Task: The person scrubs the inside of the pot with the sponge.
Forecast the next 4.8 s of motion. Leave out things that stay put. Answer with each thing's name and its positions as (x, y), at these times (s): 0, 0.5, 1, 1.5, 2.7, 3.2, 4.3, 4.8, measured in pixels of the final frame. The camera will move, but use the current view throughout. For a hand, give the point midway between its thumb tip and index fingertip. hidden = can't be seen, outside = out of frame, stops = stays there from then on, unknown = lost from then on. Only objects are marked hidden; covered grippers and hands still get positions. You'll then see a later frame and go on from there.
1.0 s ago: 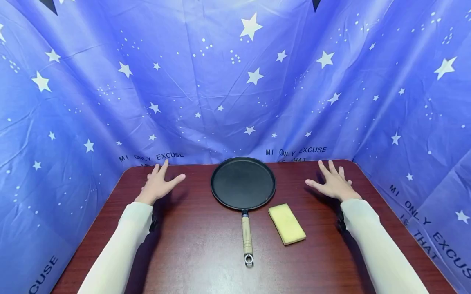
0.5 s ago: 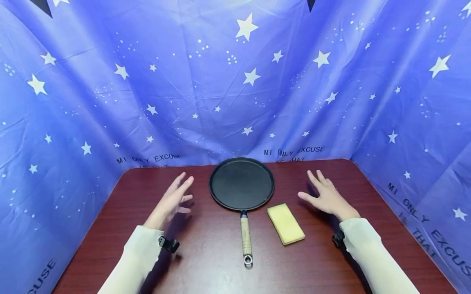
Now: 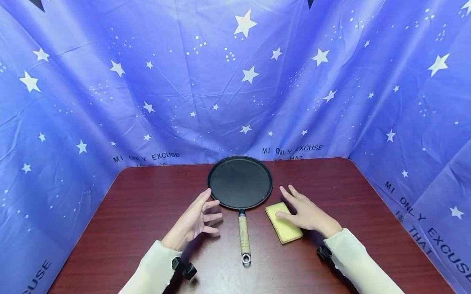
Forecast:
yellow sponge: (283, 223) (283, 223) (277, 225) (277, 225) (261, 189) (261, 190) (253, 200) (238, 204)
left hand: (213, 192) (231, 207) (245, 222) (247, 229) stops
right hand: (284, 201) (274, 216) (271, 220) (272, 223) (261, 190) (264, 197) (255, 206) (239, 208)

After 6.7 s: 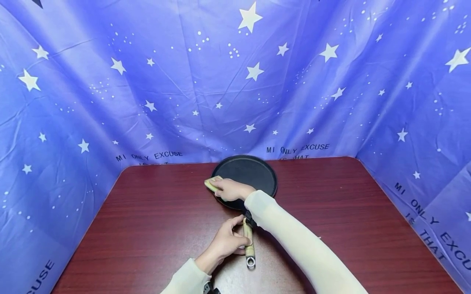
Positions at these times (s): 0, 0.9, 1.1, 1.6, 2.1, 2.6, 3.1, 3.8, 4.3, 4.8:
yellow sponge: (214, 185) (217, 174) (218, 170) (233, 161) (247, 157) (263, 156) (274, 161) (282, 170) (275, 187) (270, 196)
right hand: (214, 187) (218, 179) (220, 175) (229, 170) (241, 166) (257, 165) (270, 172) (281, 183) (279, 194) (274, 202)

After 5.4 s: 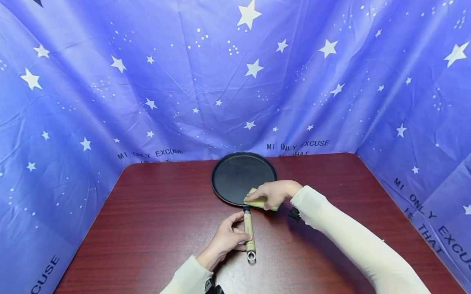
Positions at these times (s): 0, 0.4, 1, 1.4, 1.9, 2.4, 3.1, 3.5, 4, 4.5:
yellow sponge: (259, 200) (248, 201) (233, 202) (223, 196) (218, 189) (216, 181) (218, 168) (230, 161) (241, 156) (256, 154)
right hand: (259, 207) (247, 207) (230, 202) (221, 196) (215, 187) (213, 178) (220, 171) (226, 169) (236, 164) (250, 163)

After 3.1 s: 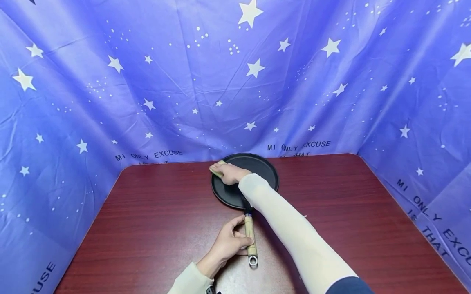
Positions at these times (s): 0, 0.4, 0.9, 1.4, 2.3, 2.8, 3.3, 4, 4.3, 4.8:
yellow sponge: (219, 169) (230, 162) (242, 157) (256, 155) (278, 160) (283, 167) (277, 178) (269, 197) (264, 201) (254, 206)
right hand: (220, 173) (226, 171) (236, 166) (250, 164) (274, 173) (278, 180) unknown

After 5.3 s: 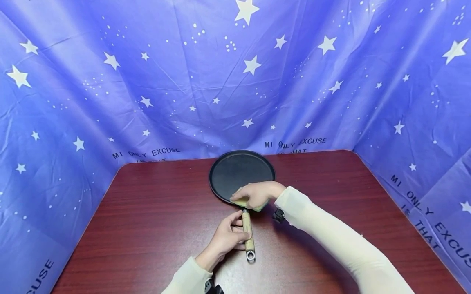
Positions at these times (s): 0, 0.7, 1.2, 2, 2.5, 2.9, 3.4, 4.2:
yellow sponge: (246, 203) (225, 198) (218, 191) (214, 179) (215, 169) (227, 157) (244, 152) (273, 157)
right hand: (243, 204) (221, 197) (213, 188) (211, 176) (214, 169) (223, 165) (238, 161) (266, 167)

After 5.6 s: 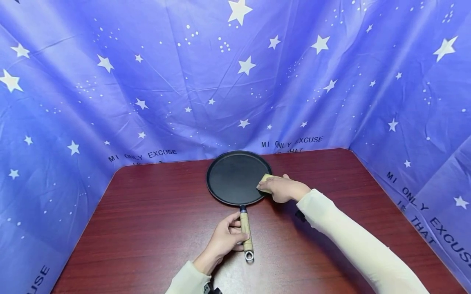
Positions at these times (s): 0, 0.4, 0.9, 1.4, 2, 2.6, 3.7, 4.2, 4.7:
yellow sponge: (268, 182) (261, 189) (247, 196) (237, 195) (227, 193) (220, 185) (219, 170) (226, 162) (245, 157)
right hand: (270, 192) (263, 197) (248, 203) (238, 204) (227, 200) (219, 193) (218, 177) (224, 170) (240, 164)

